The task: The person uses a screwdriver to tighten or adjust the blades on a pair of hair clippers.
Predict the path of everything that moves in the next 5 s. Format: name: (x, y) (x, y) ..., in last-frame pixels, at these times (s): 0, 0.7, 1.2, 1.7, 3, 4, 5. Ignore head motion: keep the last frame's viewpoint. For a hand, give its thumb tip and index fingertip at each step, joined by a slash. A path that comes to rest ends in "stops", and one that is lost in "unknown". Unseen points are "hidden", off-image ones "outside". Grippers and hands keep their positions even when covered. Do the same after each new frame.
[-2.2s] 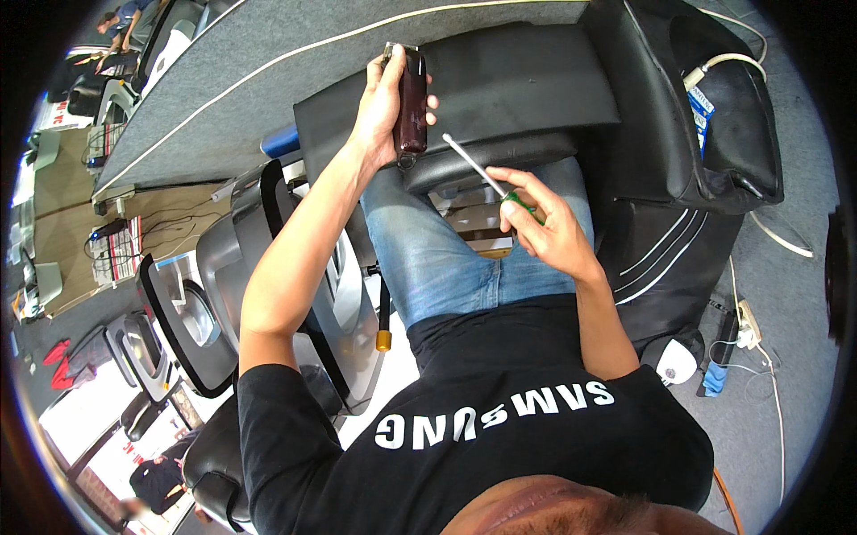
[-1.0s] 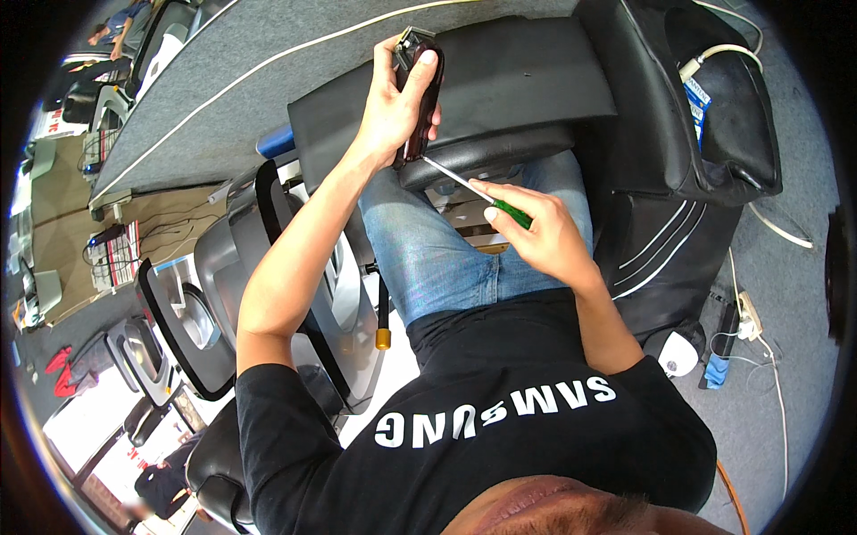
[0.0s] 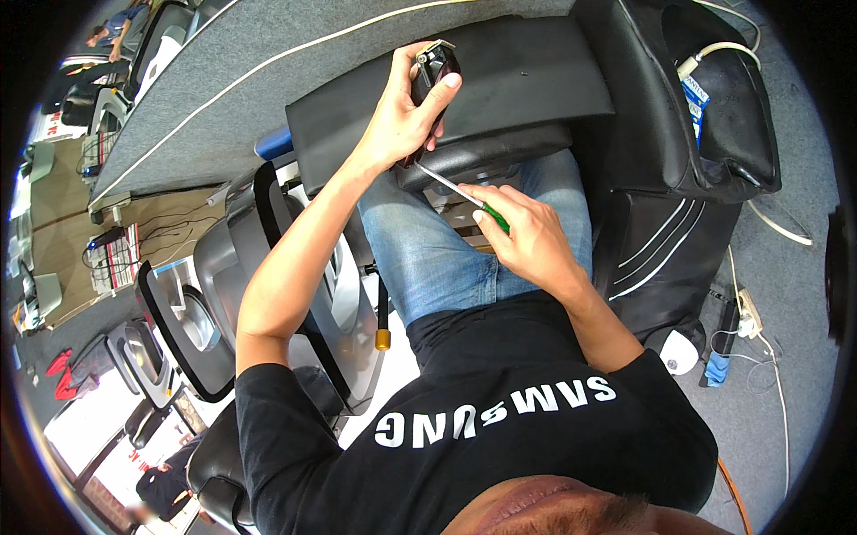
dark maroon hair clipper: (427, 96) (397, 88) (406, 89) (425, 92) (397, 84) (411, 86) (471, 48)
green-handled screwdriver: (475, 202) (481, 191) (479, 193) (478, 204) (482, 160) (516, 141) (540, 108)
left hand: (460, 80)/(438, 54) (394, 37)/(395, 44) (416, 48)/(402, 39) (454, 77)/(436, 51) (409, 40)/(390, 37) (380, 40)/(425, 57) (477, 13)/(472, 29)
right hand: (483, 215)/(469, 187) (496, 205)/(477, 186) (492, 206)/(476, 193) (486, 200)/(466, 197) (504, 175)/(487, 115) (534, 112)/(546, 107) (554, 120)/(562, 108)

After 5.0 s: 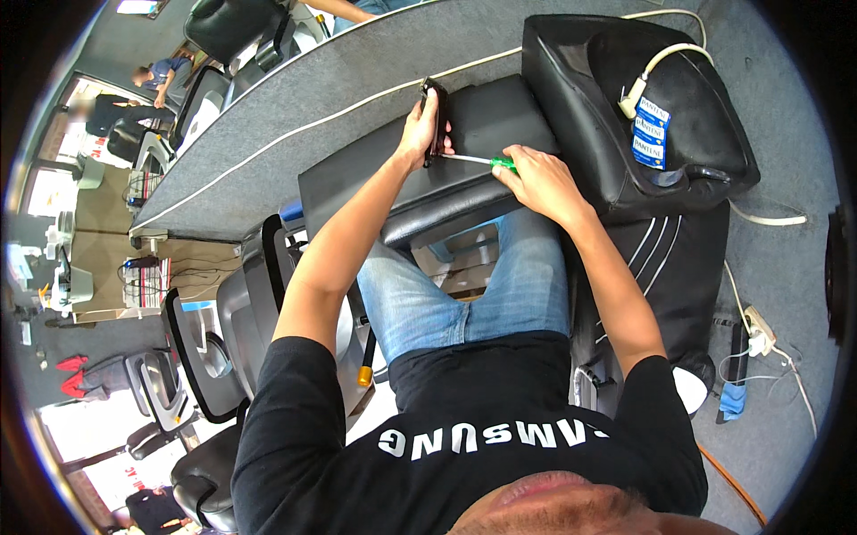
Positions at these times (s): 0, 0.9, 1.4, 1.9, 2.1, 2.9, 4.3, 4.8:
dark maroon hair clipper: (437, 120) (438, 117) (436, 117) (438, 119) (437, 121) (436, 124) (391, 137) (392, 134)
green-handled screwdriver: (490, 162) (492, 160) (493, 161) (509, 167) (530, 191) (533, 192) (443, 205) (440, 201)
left hand: (434, 89)/(439, 104) (438, 86)/(427, 99) (435, 86)/(435, 102) (435, 87)/(438, 105) (432, 89)/(436, 107) (430, 92)/(438, 110) (387, 107)/(399, 125) (389, 105)/(401, 126)
right hand: (503, 170)/(510, 158) (503, 169)/(510, 157) (504, 170)/(509, 156) (507, 184)/(521, 180) (520, 187)/(532, 203) (520, 186)/(524, 201) (451, 216)/(448, 202) (450, 212)/(446, 197)

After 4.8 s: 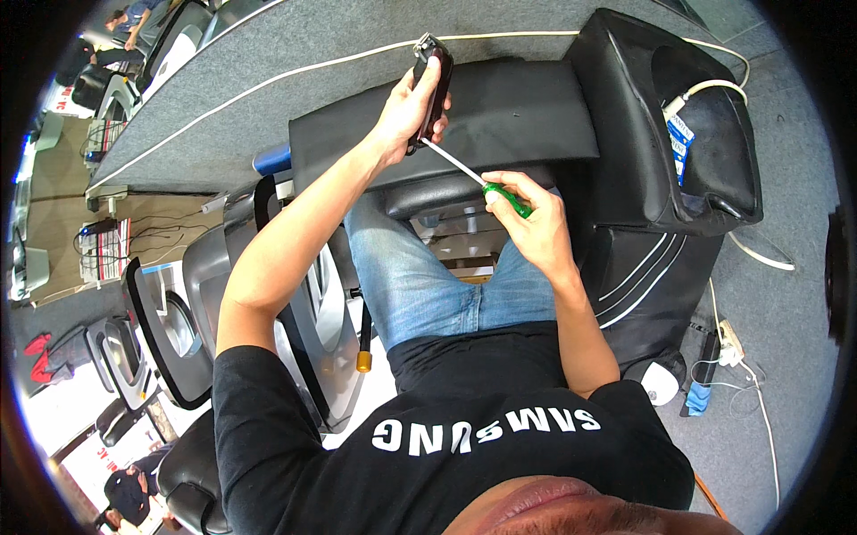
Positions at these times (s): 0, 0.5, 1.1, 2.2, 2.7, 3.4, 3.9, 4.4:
dark maroon hair clipper: (431, 92) (449, 97) (447, 98) (444, 95) stops
left hand: (438, 60)/(440, 85) (474, 91)/(451, 76) (470, 88)/(460, 84) (467, 89)/(454, 84) (462, 86)/(451, 90) (460, 80)/(452, 93) stops
right hand: (491, 197)/(487, 178) (505, 189)/(485, 186) (499, 188)/(478, 184) (491, 198)/(487, 173) (490, 200)/(496, 163) (502, 192)/(497, 165) (498, 192)/(499, 155) (501, 190)/(499, 141)

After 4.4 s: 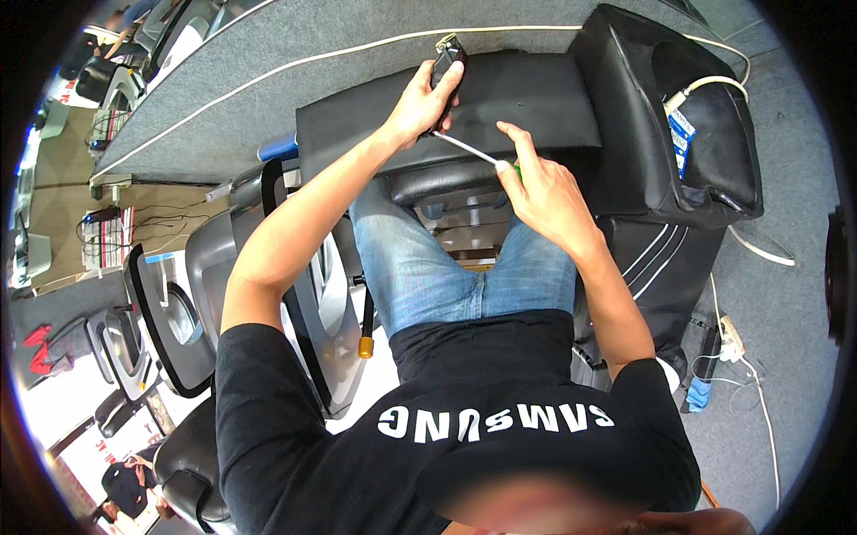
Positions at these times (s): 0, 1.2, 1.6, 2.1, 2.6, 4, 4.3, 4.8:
dark maroon hair clipper: (445, 83) (438, 86) (435, 86) (436, 86) (441, 93) (426, 80) (426, 79) (437, 88)
green-handled screwdriver: (493, 160) (495, 154) (493, 151) (491, 145) (455, 140) (470, 127) (472, 130) (454, 140)
left hand: (463, 66)/(452, 78) (456, 60)/(446, 78) (451, 57)/(444, 77) (448, 56)/(442, 77) (450, 62)/(449, 83) (440, 62)/(431, 73) (441, 61)/(432, 72) (449, 62)/(442, 80)
right hand: (504, 175)/(503, 127) (500, 164)/(497, 120) (498, 166)/(503, 151) (504, 157)/(505, 152) (448, 145)/(457, 135) (445, 134)/(451, 139) (444, 135)/(446, 140) (449, 138)/(456, 130)

